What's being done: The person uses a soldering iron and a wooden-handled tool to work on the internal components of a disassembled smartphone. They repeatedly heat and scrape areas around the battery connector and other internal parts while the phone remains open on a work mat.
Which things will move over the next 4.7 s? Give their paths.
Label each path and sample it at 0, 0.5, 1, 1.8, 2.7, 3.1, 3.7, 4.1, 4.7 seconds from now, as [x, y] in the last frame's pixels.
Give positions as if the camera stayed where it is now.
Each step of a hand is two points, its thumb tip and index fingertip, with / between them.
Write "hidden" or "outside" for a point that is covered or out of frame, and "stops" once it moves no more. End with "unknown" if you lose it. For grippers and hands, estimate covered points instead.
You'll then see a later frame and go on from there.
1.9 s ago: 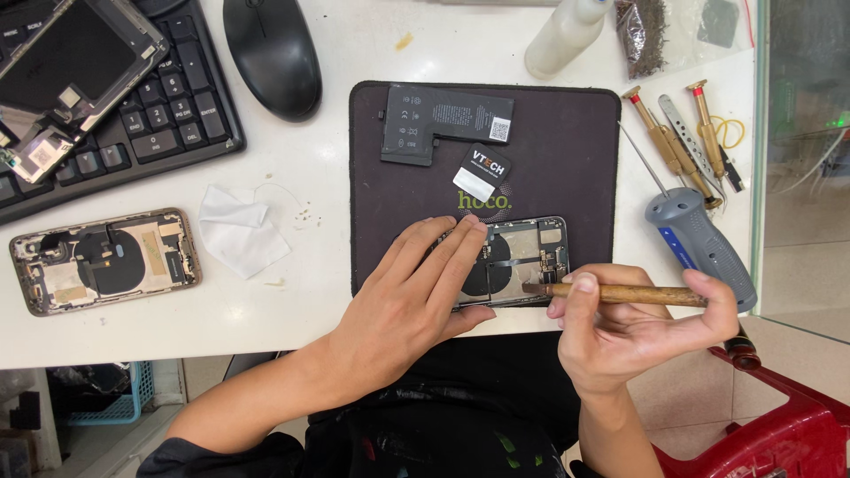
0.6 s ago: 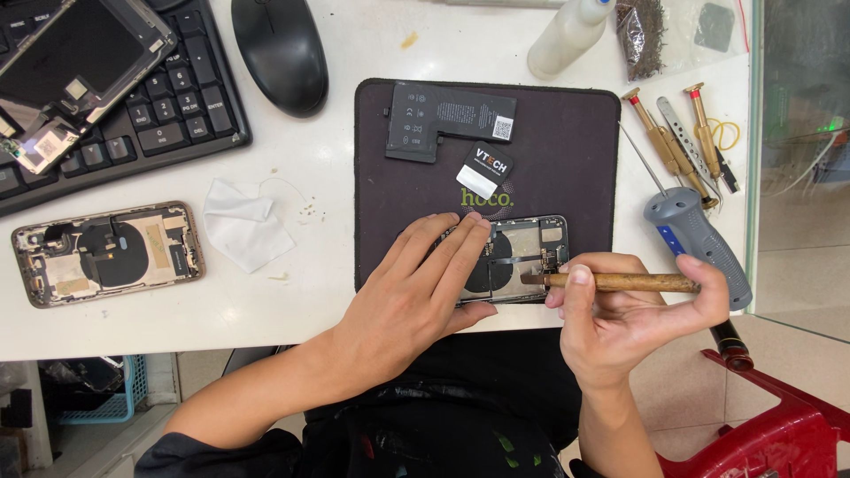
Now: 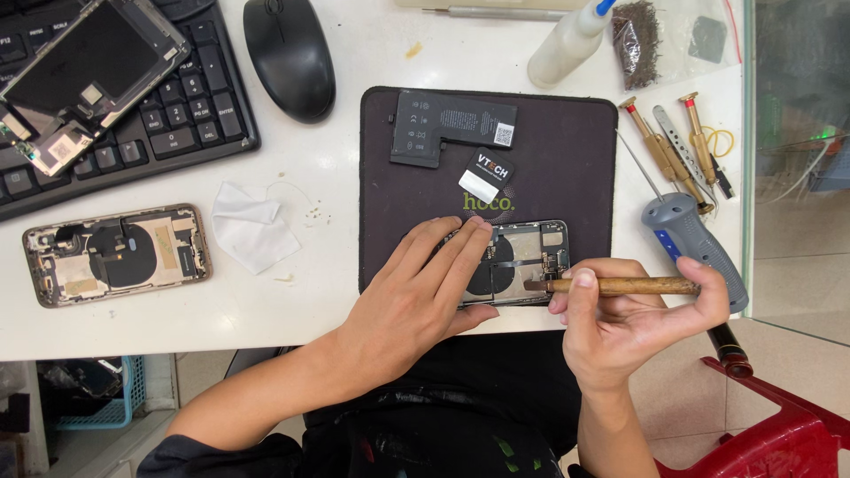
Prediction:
wooden-handled scraper tool: [612, 285] [617, 289] [626, 306] [618, 298] [618, 301] [627, 305] [612, 303] [617, 303] [612, 296]
right hand: [586, 265]/[666, 261] [591, 268]/[671, 267] [605, 278]/[685, 292] [593, 274]/[673, 276] [595, 275]/[676, 280] [607, 277]/[691, 290] [589, 278]/[669, 286] [595, 275]/[681, 282] [589, 274]/[672, 279]

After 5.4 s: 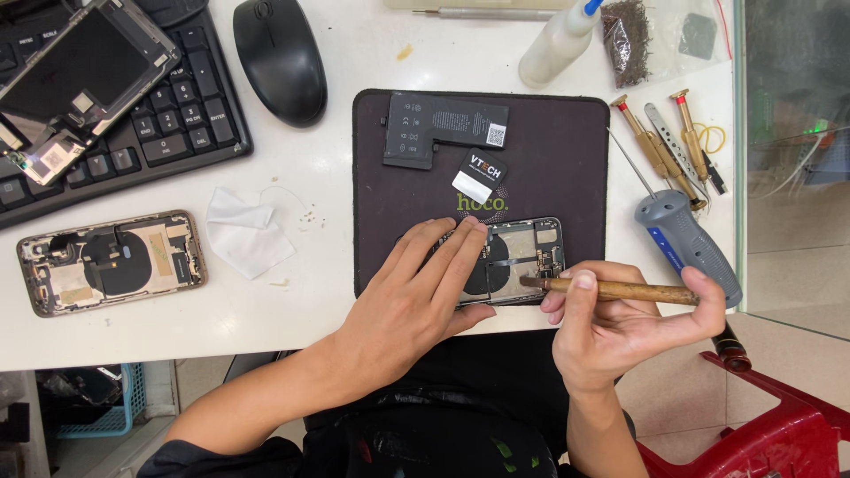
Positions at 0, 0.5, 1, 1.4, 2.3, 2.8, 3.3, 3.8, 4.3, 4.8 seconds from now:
wooden-handled scraper tool: [610, 289] [608, 291] [604, 290] [611, 294] [647, 293] [689, 317] [694, 327] [688, 324] stops
open dark-framed phone chassis: [478, 263] [478, 266] [477, 267] [478, 266] [480, 275] [504, 285] [510, 284] stops
left hand: [488, 316]/[477, 224] [487, 316]/[476, 226] [487, 316]/[475, 227] [487, 316]/[475, 226] [490, 325]/[483, 232] [516, 314]/[523, 307] [529, 311]/[526, 303] [531, 296]/[524, 292] [541, 295]/[541, 282] [531, 296]/[518, 292]
right hand: [583, 269]/[660, 268] [584, 270]/[659, 269] [581, 269]/[659, 268] [585, 270]/[664, 270] [628, 272]/[721, 270] [676, 303]/[760, 296] [682, 313]/[765, 297] [674, 307]/[759, 298] [670, 307]/[756, 300] [668, 310]/[758, 303]

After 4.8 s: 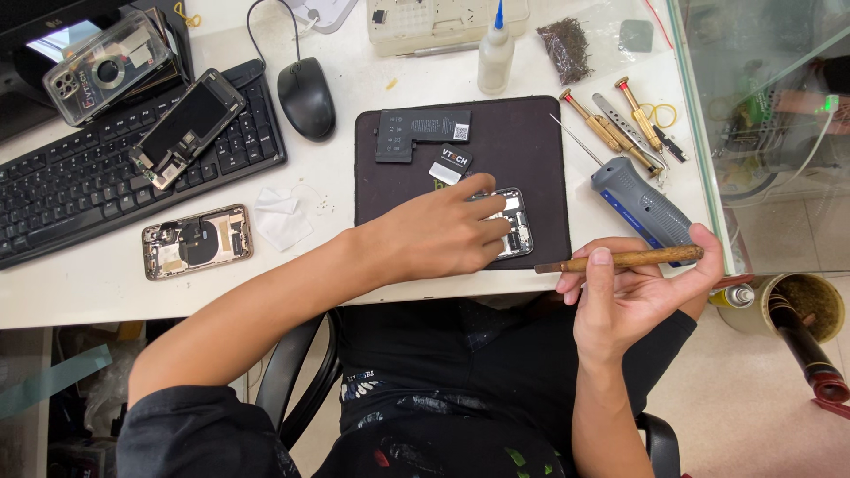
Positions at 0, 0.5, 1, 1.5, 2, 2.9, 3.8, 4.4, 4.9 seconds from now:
wooden-handled scraper tool: [620, 260] [619, 258] [582, 253] [576, 250] [577, 252] [575, 246] [561, 215] [543, 217] [555, 215]
open dark-framed phone chassis: [461, 230] [461, 232] [462, 235] [461, 235] [462, 237] [459, 235] [440, 229] [448, 216] [448, 213]
left hand: [481, 243]/[470, 241] [490, 234]/[475, 228] [493, 229]/[486, 223] [485, 235]/[484, 227] [484, 239]/[474, 234] [470, 252]/[474, 241] [446, 270]/[422, 189] [444, 265]/[425, 182] [443, 263]/[424, 180]
right hand: [599, 245]/[682, 231] [597, 243]/[680, 227] [560, 245]/[630, 203] [553, 243]/[624, 197] [557, 243]/[629, 199] [552, 238]/[619, 192] [538, 209]/[606, 179] [521, 213]/[570, 180] [533, 210]/[585, 182]

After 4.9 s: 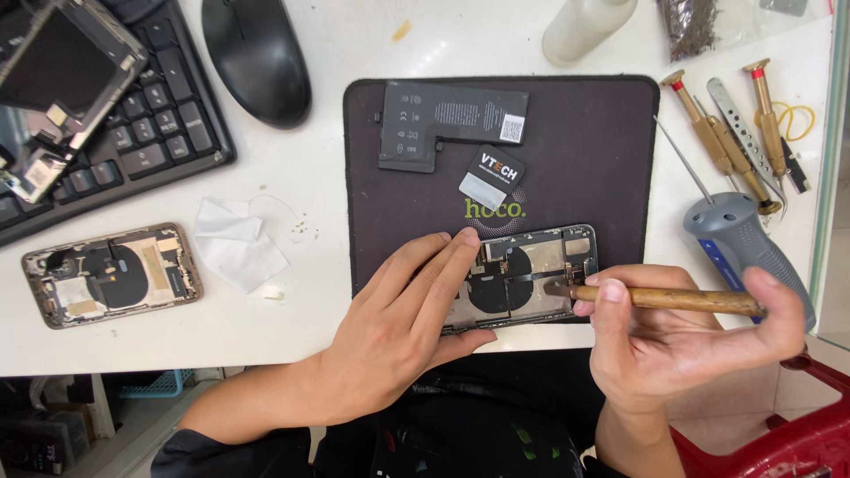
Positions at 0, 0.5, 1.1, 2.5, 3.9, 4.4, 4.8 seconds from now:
wooden-handled scraper tool: [655, 297] [640, 299] [648, 298] [636, 292] [641, 301] [646, 301] [635, 297]
right hand: [614, 272]/[720, 268] [603, 274]/[709, 268] [609, 272]/[719, 264] [603, 267]/[708, 261] [610, 273]/[713, 286] [611, 272]/[720, 276] [607, 270]/[714, 269]

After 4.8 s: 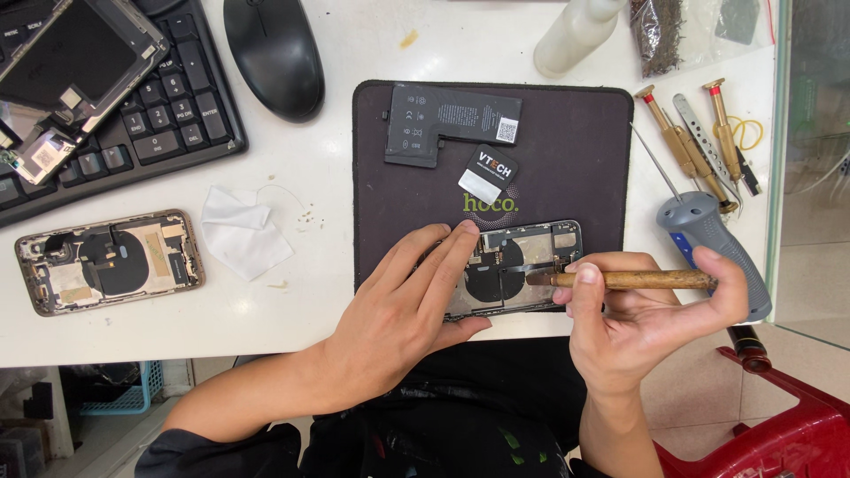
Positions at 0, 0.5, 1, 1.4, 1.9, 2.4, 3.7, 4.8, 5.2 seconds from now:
wooden-handled scraper tool: [620, 280] [625, 291] [629, 290] [623, 286] [628, 285] [622, 282] [626, 281] [604, 267] [600, 231]
right hand: [594, 257]/[687, 251] [598, 261]/[688, 273] [601, 260]/[694, 269] [596, 260]/[688, 261] [597, 260]/[686, 262] [597, 260]/[682, 261] [604, 259]/[695, 253] [573, 263]/[663, 220] [576, 239]/[660, 164]

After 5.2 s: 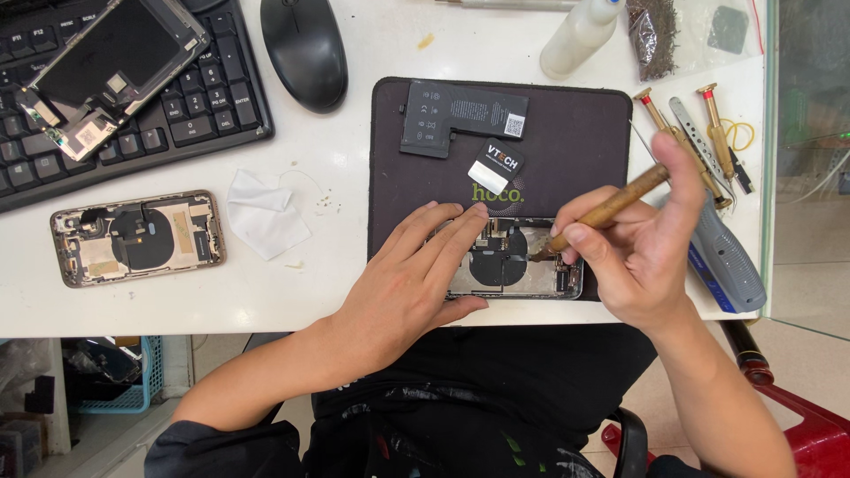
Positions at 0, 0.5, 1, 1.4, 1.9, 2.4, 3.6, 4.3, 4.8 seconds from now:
wooden-handled scraper tool: [600, 215] [595, 215] [588, 219] [580, 217] [596, 215] [589, 219] [661, 222] [704, 241] [701, 240]
open dark-framed phone chassis: [497, 258] [495, 256] [494, 256] [495, 256] [495, 256] [495, 255] [505, 267] [513, 263] [520, 262]
left hand: [483, 307]/[480, 212] [483, 306]/[479, 211] [481, 305]/[479, 213] [482, 305]/[480, 210] [481, 305]/[478, 212] [482, 305]/[479, 210] [504, 303]/[525, 277] [543, 275]/[528, 271] [552, 270]/[537, 259]
right hand: [578, 224]/[655, 150] [573, 226]/[642, 143] [565, 228]/[623, 159] [560, 228]/[609, 150] [569, 222]/[628, 155] [563, 225]/[618, 156] [633, 220]/[733, 159] [683, 237]/[796, 183] [676, 235]/[791, 177]

